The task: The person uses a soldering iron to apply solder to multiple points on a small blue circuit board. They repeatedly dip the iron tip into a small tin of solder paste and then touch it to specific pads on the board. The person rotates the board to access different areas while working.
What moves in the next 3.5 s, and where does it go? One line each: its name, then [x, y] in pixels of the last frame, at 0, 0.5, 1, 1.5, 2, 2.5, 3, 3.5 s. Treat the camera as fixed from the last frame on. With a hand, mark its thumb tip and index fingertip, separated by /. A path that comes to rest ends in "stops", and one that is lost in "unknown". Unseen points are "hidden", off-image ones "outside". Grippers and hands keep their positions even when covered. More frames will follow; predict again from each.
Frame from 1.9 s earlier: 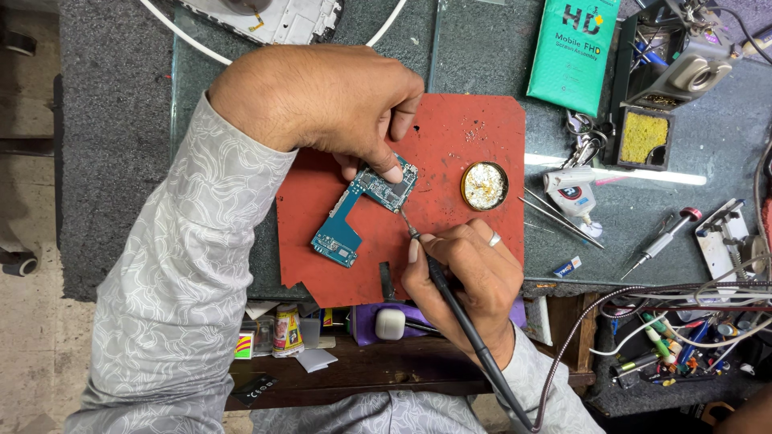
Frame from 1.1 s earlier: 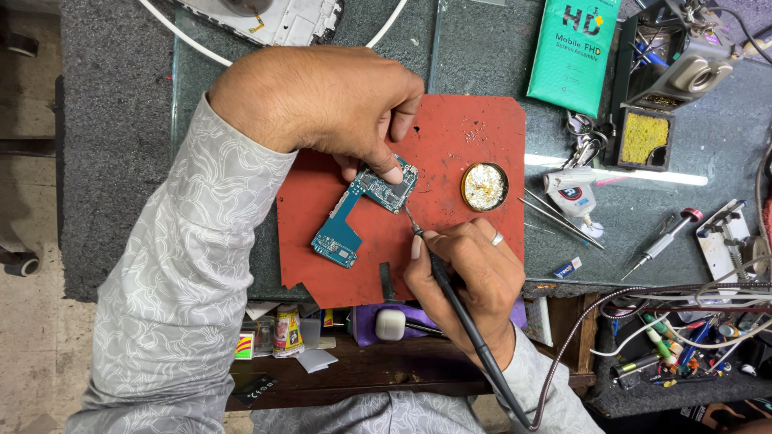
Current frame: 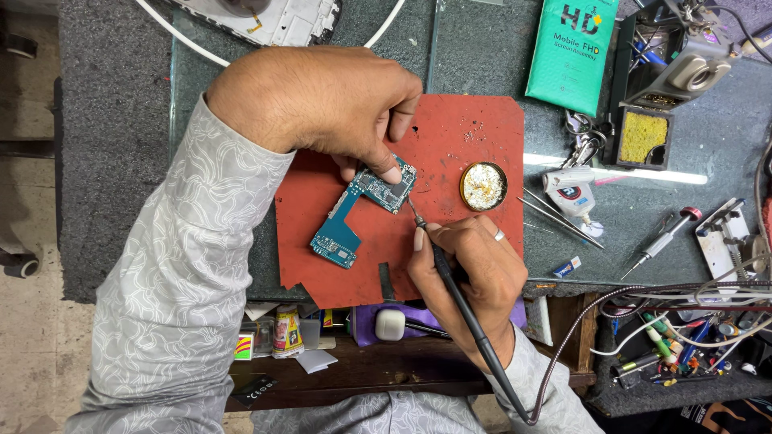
small blue circuit board: [350, 200] [349, 200] [350, 200] [349, 199] [349, 200] [387, 176] [386, 183] [387, 184]
black-handled soldering iron: [467, 311] [467, 311] [469, 311] [465, 314] [470, 316] [491, 310] [455, 290] [452, 289]
left hand: [394, 171]/[386, 133] [394, 171]/[384, 132] [395, 174]/[383, 133] [394, 173]/[384, 132] [394, 175]/[382, 132] [404, 141]/[412, 116] [404, 156]/[398, 118] [409, 162]/[407, 96]
right hand: [420, 234]/[439, 252] [420, 232]/[437, 250] [419, 234]/[436, 247] [416, 235]/[435, 248] [418, 239]/[438, 253] [444, 239]/[450, 235] [400, 231]/[408, 215] [399, 228]/[407, 215]

